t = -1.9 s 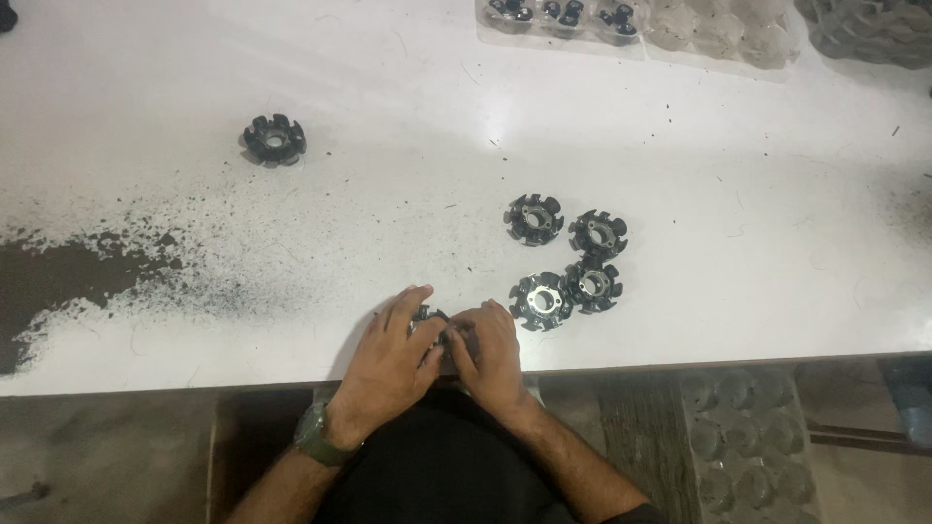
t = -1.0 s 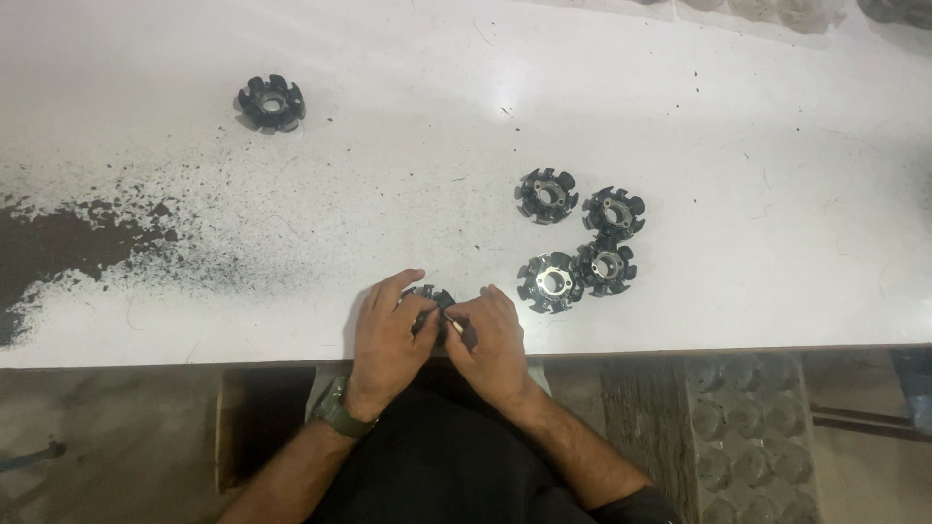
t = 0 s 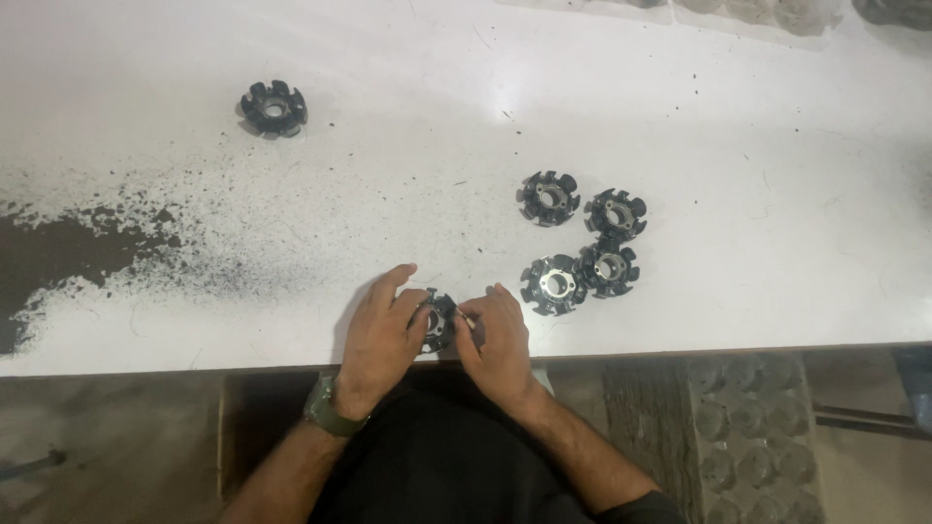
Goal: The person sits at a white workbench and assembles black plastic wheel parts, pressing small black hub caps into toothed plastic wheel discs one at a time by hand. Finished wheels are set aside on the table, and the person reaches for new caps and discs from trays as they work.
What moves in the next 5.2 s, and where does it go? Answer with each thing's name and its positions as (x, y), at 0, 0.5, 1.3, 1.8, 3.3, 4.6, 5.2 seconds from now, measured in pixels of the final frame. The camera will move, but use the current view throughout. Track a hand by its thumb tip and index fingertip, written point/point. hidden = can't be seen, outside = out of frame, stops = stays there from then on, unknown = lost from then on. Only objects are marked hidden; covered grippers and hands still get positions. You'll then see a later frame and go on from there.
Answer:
black toothed wheel with metal hub: (431, 320) (437, 328) (434, 328) (435, 329) (504, 248) stops
black toothed wheel with metal hub: (272, 109) (272, 109) (272, 109) (272, 109) (355, 231) (440, 320) (443, 315)
small blade with cream taped grip: (467, 320) (465, 320) (460, 333) (454, 334) (472, 318) (479, 308) (472, 324)
left hand: (426, 312)/(422, 292) (428, 316)/(431, 301) (423, 318)/(417, 310) (419, 328)/(415, 316) (389, 258)/(343, 181) (412, 345)/(403, 317) (442, 316)/(437, 302)
right hand: (459, 318)/(464, 309) (455, 320)/(457, 305) (451, 333)/(453, 322) (446, 333)/(447, 321) (470, 326)/(476, 313) (469, 307)/(477, 297) (464, 322)/(469, 312)

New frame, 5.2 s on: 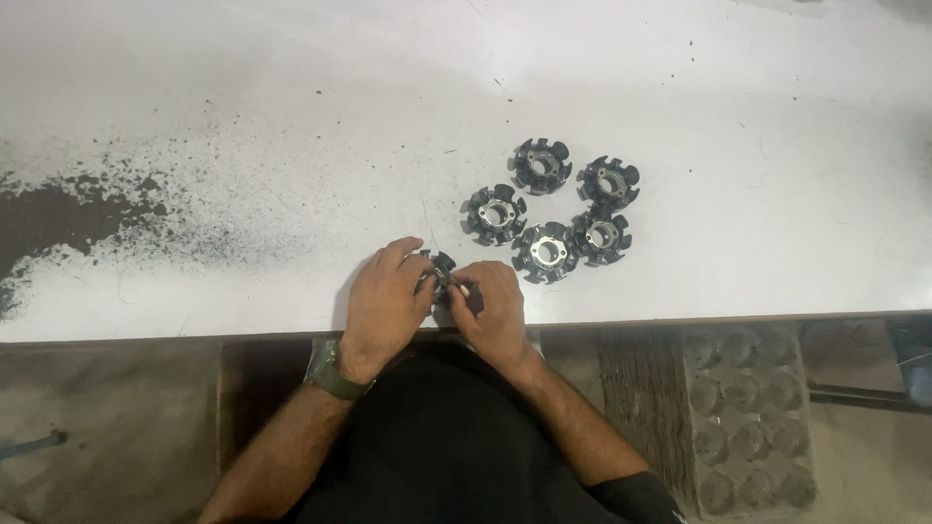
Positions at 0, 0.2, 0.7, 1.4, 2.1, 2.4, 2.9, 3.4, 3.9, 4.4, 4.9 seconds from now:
black toothed wheel with metal hub: (494, 215) (494, 215) (494, 215) (494, 215) (494, 215) (494, 215) (494, 215) (494, 215) (494, 215) (494, 215) (508, 228)
black toothed wheel with metal hub: (433, 281) (431, 279) (429, 277) (424, 279) (419, 286) (427, 292) (423, 293) (420, 297) (435, 294) (358, 203) (504, 211)
black toothed wheel with metal hub: (546, 252) (546, 252) (546, 252) (546, 252) (546, 252) (546, 252) (546, 252) (546, 252) (546, 252) (547, 250) (597, 237)
black toothed wheel with metal hub: (601, 236) (601, 236) (601, 236) (601, 236) (601, 236) (601, 236) (601, 236) (601, 236) (601, 236) (601, 236) (628, 229)
small blade with cream taped grip: (462, 290) (460, 289) (453, 291) (454, 292) (459, 280) (458, 284) (447, 293) (440, 296) (493, 289) (483, 277) (483, 277)
left hand: (432, 282)/(426, 267) (429, 280)/(427, 266) (433, 279)/(429, 271) (425, 282)/(417, 278) (408, 276)/(406, 267) (420, 278)/(418, 270) (411, 281)/(409, 273) (404, 289)/(405, 274) (459, 330)/(450, 248) (398, 232)/(365, 183) (521, 254)/(531, 181)
right hand: (453, 288)/(458, 277) (452, 288)/(456, 275) (447, 289)/(451, 275) (442, 290)/(442, 277) (448, 281)/(454, 271) (450, 285)/(454, 274) (440, 297)/(441, 281) (433, 298)/(434, 284) (488, 295)/(493, 287) (525, 278)/(544, 260) (575, 257)/(612, 236)

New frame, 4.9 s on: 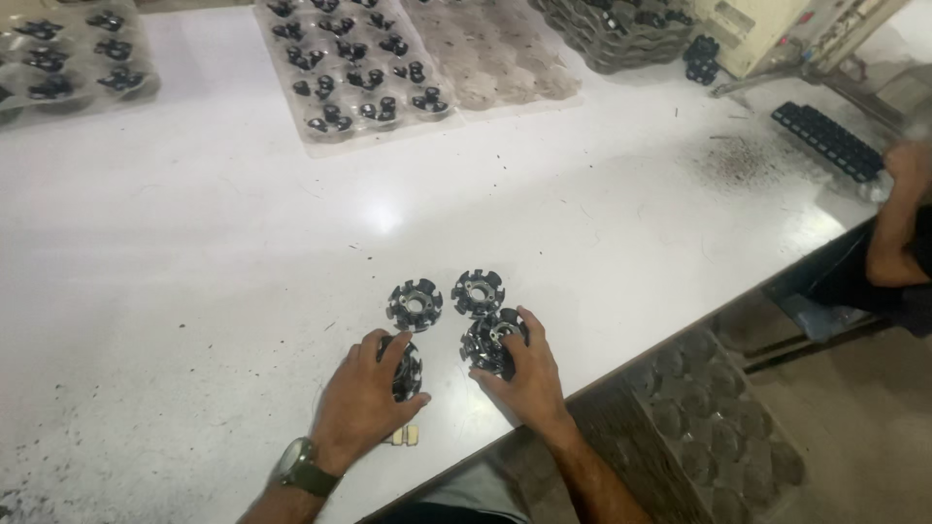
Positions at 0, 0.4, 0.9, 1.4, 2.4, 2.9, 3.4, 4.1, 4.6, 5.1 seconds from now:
black toothed wheel with metal hub: (406, 378) (420, 316) hidden hidden hidden hidden hidden hidden hidden hidden
black toothed wheel with metal hub: (395, 367) (409, 306) (422, 288) (429, 277) (685, 152) stops
black toothed wheel with metal hub: (491, 345) (518, 290) (483, 280) (500, 269) (716, 180) stops
black toothed wheel with metal hub: (511, 329) (510, 301) hidden hidden hidden hidden hidden hidden hidden hidden
small blade with cream taped grip: (405, 435) (405, 435) (405, 435) (405, 435) (405, 435) (269, 483) outside outside outside (457, 404)
left hand: (424, 401)/(406, 331) (435, 330)/(408, 267) (453, 310)/(415, 246) (404, 266)/(379, 244) (374, 456)/(372, 414) (275, 488)/(264, 486) outside outside outside outside
right hand: (477, 376)/(499, 342) (493, 312)/(519, 288) (461, 336)/(485, 263) (435, 305)/(441, 253) (569, 284)/(580, 270) (396, 481)/(413, 379) outside outside outside/(302, 521) (453, 411)/(432, 415)

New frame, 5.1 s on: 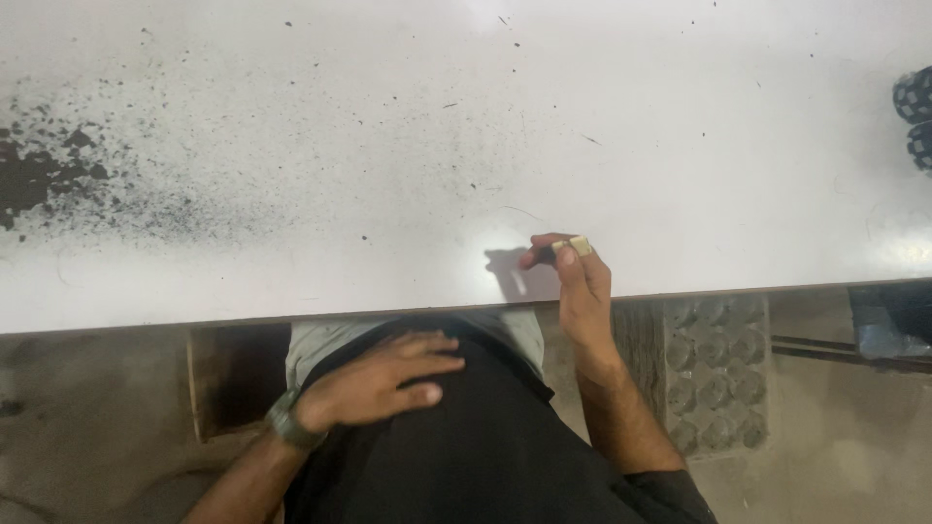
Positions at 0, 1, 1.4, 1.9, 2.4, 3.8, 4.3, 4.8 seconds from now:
small blade with cream taped grip: (569, 247) (553, 221) (547, 220) (546, 218) (547, 222) (535, 219) (528, 226) (522, 232)
small black plastic cap: hidden hidden hidden hidden hidden hidden (63, 145) (212, 93)
left hand: (449, 394)/(466, 360) (376, 330)/(358, 329) (306, 322)/(280, 326) (480, 343)/(470, 328) (341, 330)/(318, 336) (377, 264)/(363, 253) (347, 260)/(342, 248) (231, 46)/(161, 36)
right hand: (566, 252)/(534, 247) (556, 216)/(524, 211) (548, 219)/(515, 218) (550, 218)/(517, 217) (548, 219)/(518, 217) (522, 231)/(537, 198) (528, 230)/(517, 213) (516, 237)/(528, 242)

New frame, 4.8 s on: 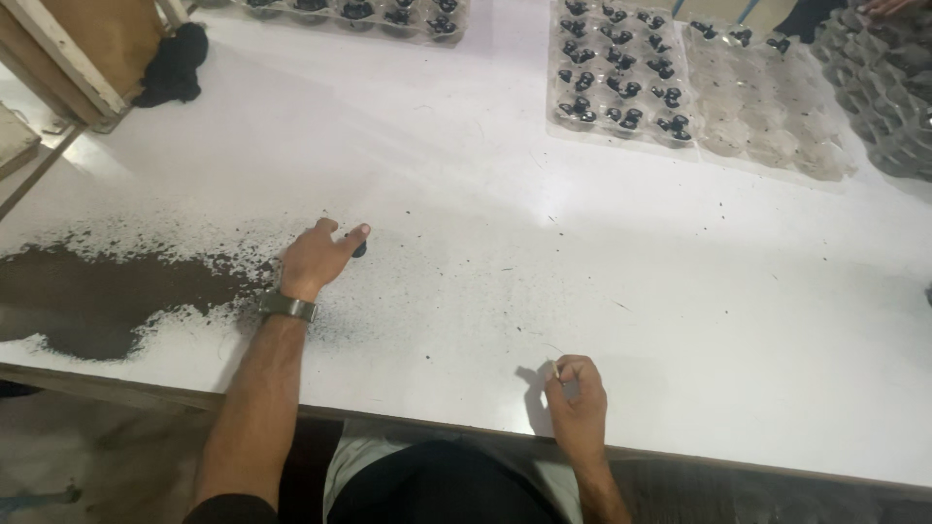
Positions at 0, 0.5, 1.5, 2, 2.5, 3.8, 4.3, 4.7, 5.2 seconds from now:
small blade with cream taped grip: (556, 371) (533, 357) (494, 381) (482, 409) (482, 413) (495, 389) (490, 375) stops
small black plastic cap: (355, 246) (456, 368) (467, 378) (467, 378) (471, 377) (467, 380) (467, 384) stops
left hand: (376, 222)/(337, 215) (456, 387)/(455, 365) (462, 408)/(456, 388) (455, 396)/(455, 382) (463, 393)/(462, 385) (455, 398)/(447, 364) (450, 392)/(448, 380) (458, 398)/(457, 389) (446, 397)/(441, 395)
right hand: (551, 375)/(562, 380) (534, 382)/(529, 365) (494, 403)/(493, 387) (473, 408)/(478, 396) (472, 410)/(476, 398) (487, 399)/(483, 388) (468, 409)/(479, 381) stops

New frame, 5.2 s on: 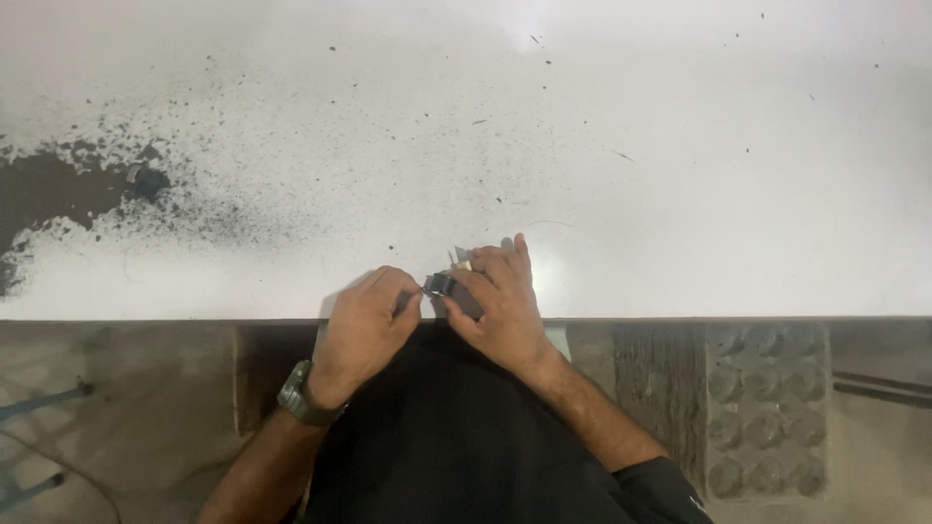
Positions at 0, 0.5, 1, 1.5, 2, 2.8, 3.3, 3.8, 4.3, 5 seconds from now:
small blade with cream taped grip: (460, 263) (473, 286) (454, 267) (455, 272) (463, 328) (471, 330) (638, 228) (449, 258) (471, 268) (471, 319)
small black plastic cap: (440, 284) (434, 285) (433, 288) (432, 298) (443, 294) (449, 294) (852, 141) stops
small black plastic cap: (147, 180) (147, 180) (147, 180) (147, 180) (147, 180) (147, 180) (120, 180) (428, 284) (454, 287) (445, 289)
left hand: (418, 295)/(412, 293) (419, 298)/(413, 292) (417, 304)/(412, 299) (413, 304)/(408, 299) (429, 307)/(419, 306) (439, 312)/(429, 311) (164, 171)/(108, 161) (441, 292)/(430, 259) (449, 302)/(453, 286) (438, 311)/(437, 299)
right hand: (448, 303)/(450, 273) (468, 292)/(469, 285) (437, 307)/(448, 276) (442, 315)/(445, 285) (452, 324)/(456, 312) (458, 321)/(456, 312) (636, 239)/(647, 228) (441, 306)/(439, 270) (451, 304)/(465, 279) (463, 317)/(467, 306)

